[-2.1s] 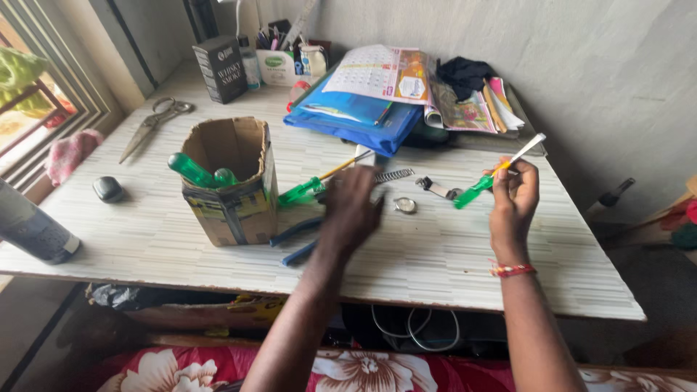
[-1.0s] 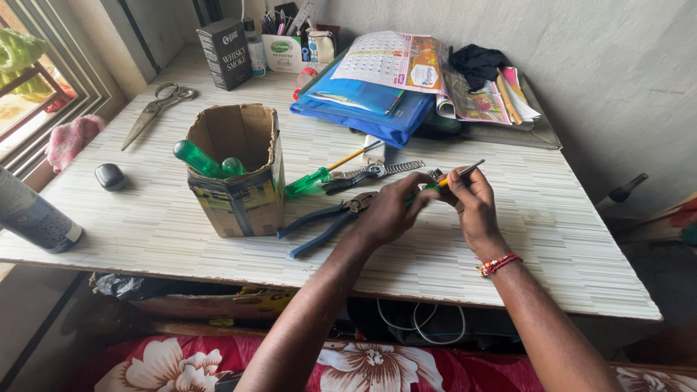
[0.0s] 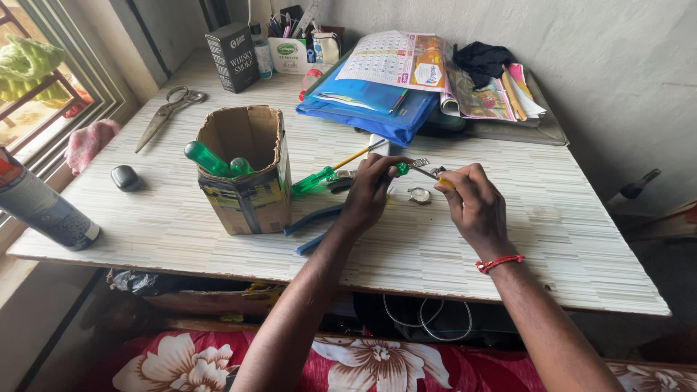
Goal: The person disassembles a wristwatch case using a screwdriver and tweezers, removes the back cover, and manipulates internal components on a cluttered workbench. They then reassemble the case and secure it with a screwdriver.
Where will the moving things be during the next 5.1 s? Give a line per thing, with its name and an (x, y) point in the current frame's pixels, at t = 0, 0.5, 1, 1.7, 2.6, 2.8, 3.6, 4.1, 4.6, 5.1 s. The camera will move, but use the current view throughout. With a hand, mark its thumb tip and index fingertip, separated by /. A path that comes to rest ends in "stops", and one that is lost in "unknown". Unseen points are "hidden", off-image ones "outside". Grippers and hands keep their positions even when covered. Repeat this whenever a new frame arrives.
green-handled screwdriver with yellow-sleeved shaft: (419, 171) (422, 176) (421, 182) (426, 190) (428, 194) (428, 197) (379, 154) (383, 150) (382, 137) (394, 149)
left hand: (398, 168)/(409, 160) (398, 173)/(398, 169) (402, 187)/(398, 174) (410, 194)/(415, 181) (413, 202)/(418, 187) (413, 203)/(421, 188) (368, 154)/(370, 145) (382, 138)/(361, 125) (383, 125)/(339, 96) (402, 147)/(364, 105)
right hand: (436, 185)/(442, 175) (442, 189)/(448, 179) (442, 193)/(443, 180) (433, 196)/(439, 187) (443, 196)/(448, 197) (440, 198)/(446, 202) (418, 207)/(431, 163) (423, 194)/(425, 178) (425, 204)/(421, 193) (421, 205)/(424, 195)

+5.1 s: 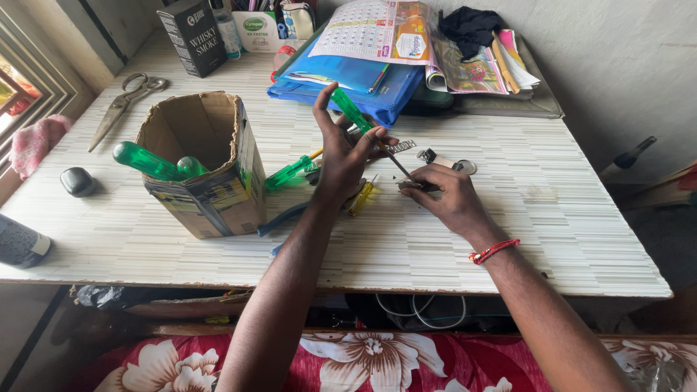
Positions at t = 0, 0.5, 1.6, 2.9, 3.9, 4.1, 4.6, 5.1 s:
green-handled screwdriver with yellow-sleeved shaft: (371, 134) (373, 132) (409, 134) (399, 152) (394, 152) (387, 162) (370, 177) (369, 152)
round silver watch case: (409, 187) (409, 184) (410, 186) (411, 188) (413, 186) (420, 208) stops
left hand: (381, 132)/(336, 85) (382, 131)/(336, 80) (416, 136)/(409, 82) (482, 47)/(429, 45) unknown
right hand: (404, 194)/(407, 183) (404, 192)/(407, 183) (402, 191)/(410, 183) (406, 183)/(403, 176) (407, 180)/(404, 173) (405, 183)/(406, 175) (412, 177)/(408, 171) (406, 222)/(422, 200)

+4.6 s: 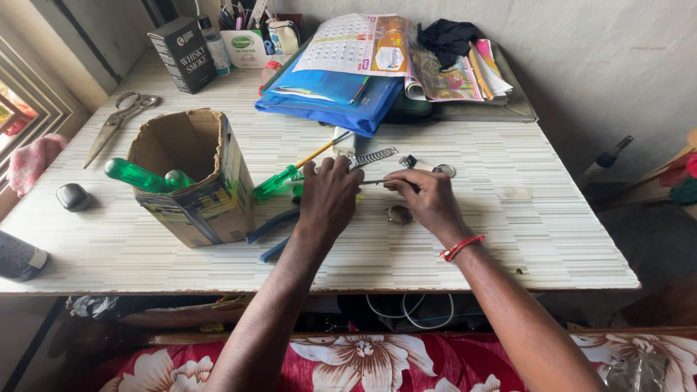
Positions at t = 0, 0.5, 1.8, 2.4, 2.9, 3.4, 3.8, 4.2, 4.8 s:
green-handled screwdriver with yellow-sleeved shaft: (351, 184) (342, 161) (358, 181) (351, 180) (342, 177) (347, 177) (347, 177) (341, 175) (340, 174)
round silver watch case: (399, 215) (399, 213) (401, 190) (398, 190) (388, 188) (395, 183) (390, 189) (383, 185) (385, 186)
left hand: (356, 187)/(354, 180) (352, 163)/(353, 149) (388, 195)/(389, 186) (385, 195)/(382, 178) (379, 188)/(375, 172) (381, 186)/(377, 182) (379, 182)/(377, 181) (373, 176)/(371, 178) (373, 177)/(370, 178)
right hand: (390, 182)/(386, 177) (386, 226)/(402, 205) (396, 193)/(403, 183) (393, 196)/(395, 176) (384, 211)/(386, 175) (391, 190)/(393, 180) (398, 178)/(391, 190) (397, 183)/(380, 172) (396, 186)/(380, 168)

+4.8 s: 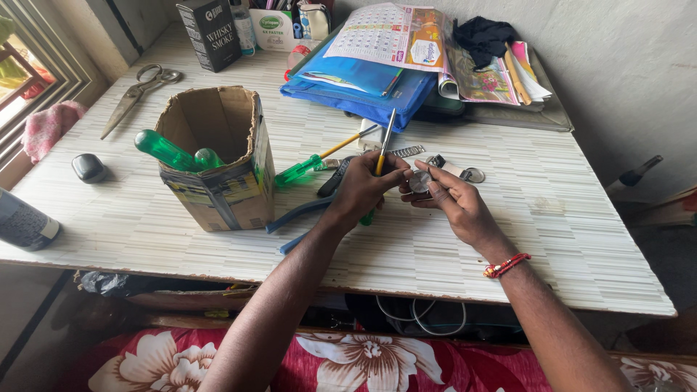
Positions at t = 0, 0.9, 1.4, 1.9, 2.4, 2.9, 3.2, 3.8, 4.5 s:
green-handled screwdriver with yellow-sleeved shaft: (379, 166) (383, 166) (361, 172) (342, 178) stops
round silver watch case: (420, 182) (428, 177) (435, 168) (435, 173) (439, 163) (434, 172) (436, 174) stops
small yellow screwdriver: hidden hidden (390, 195) (390, 195) (395, 172) (398, 175) (401, 177) (405, 181) hidden
left hand: (408, 172)/(403, 173) (413, 171)/(413, 165) (379, 167)/(393, 151) (385, 179)/(384, 168) (420, 170)/(417, 160) (427, 177)/(419, 182) (430, 186)/(423, 187) (429, 193)/(434, 189) (422, 181)/(430, 195)
right hand: (431, 183)/(414, 163) (423, 193)/(424, 166) (443, 171)/(432, 158) (443, 169)/(433, 162) (450, 156)/(437, 155) (444, 160)/(430, 160) (444, 159)/(431, 162) (442, 160)/(429, 164) (438, 162)/(430, 173)

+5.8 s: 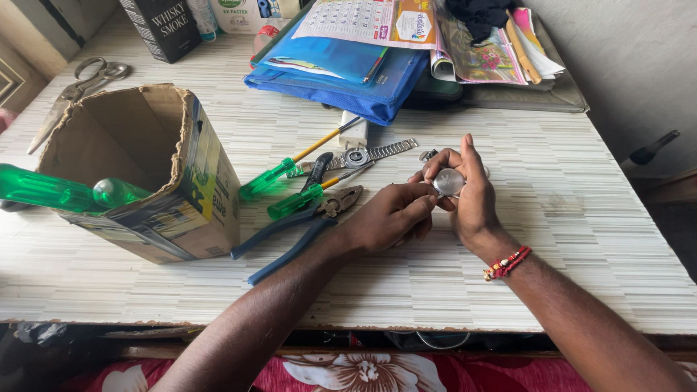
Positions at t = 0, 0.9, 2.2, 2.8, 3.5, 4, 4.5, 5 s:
round silver watch case: (448, 182) (444, 184) (448, 189) (447, 190) (458, 188) (449, 188) (448, 174) (461, 170)
small yellow screwdriver: (431, 196) hidden hidden hidden hidden hidden hidden (446, 192)
left hand: (433, 197)/(447, 212) (433, 199)/(439, 213) (439, 204)/(439, 210) (440, 202)/(439, 205) (447, 203)/(446, 202) (440, 192)/(444, 193) (437, 174)/(440, 200) (437, 186)/(457, 200)
right hand: (475, 138)/(436, 177) (447, 152)/(437, 178) (450, 158)/(445, 181) (448, 157)/(446, 182) (458, 155)/(451, 180) (458, 157)/(444, 179) (473, 151)/(419, 169) (484, 148)/(443, 167)

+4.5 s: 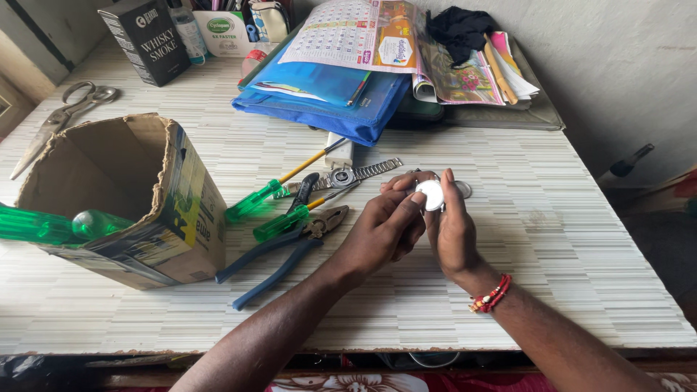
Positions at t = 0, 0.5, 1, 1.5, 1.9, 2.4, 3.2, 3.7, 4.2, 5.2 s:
left hand: (419, 195)/(424, 220) (420, 206)/(440, 219) (421, 207)/(442, 212) (424, 213)/(435, 222) (422, 215)/(427, 225) (422, 216)/(429, 225) (421, 211)/(431, 221) (423, 213)/(433, 221) (424, 213)/(433, 218) (424, 215)/(428, 216)
right hand: (453, 172)/(402, 190) (463, 169)/(426, 187) (464, 170)/(430, 188) (454, 172)/(425, 193) stops

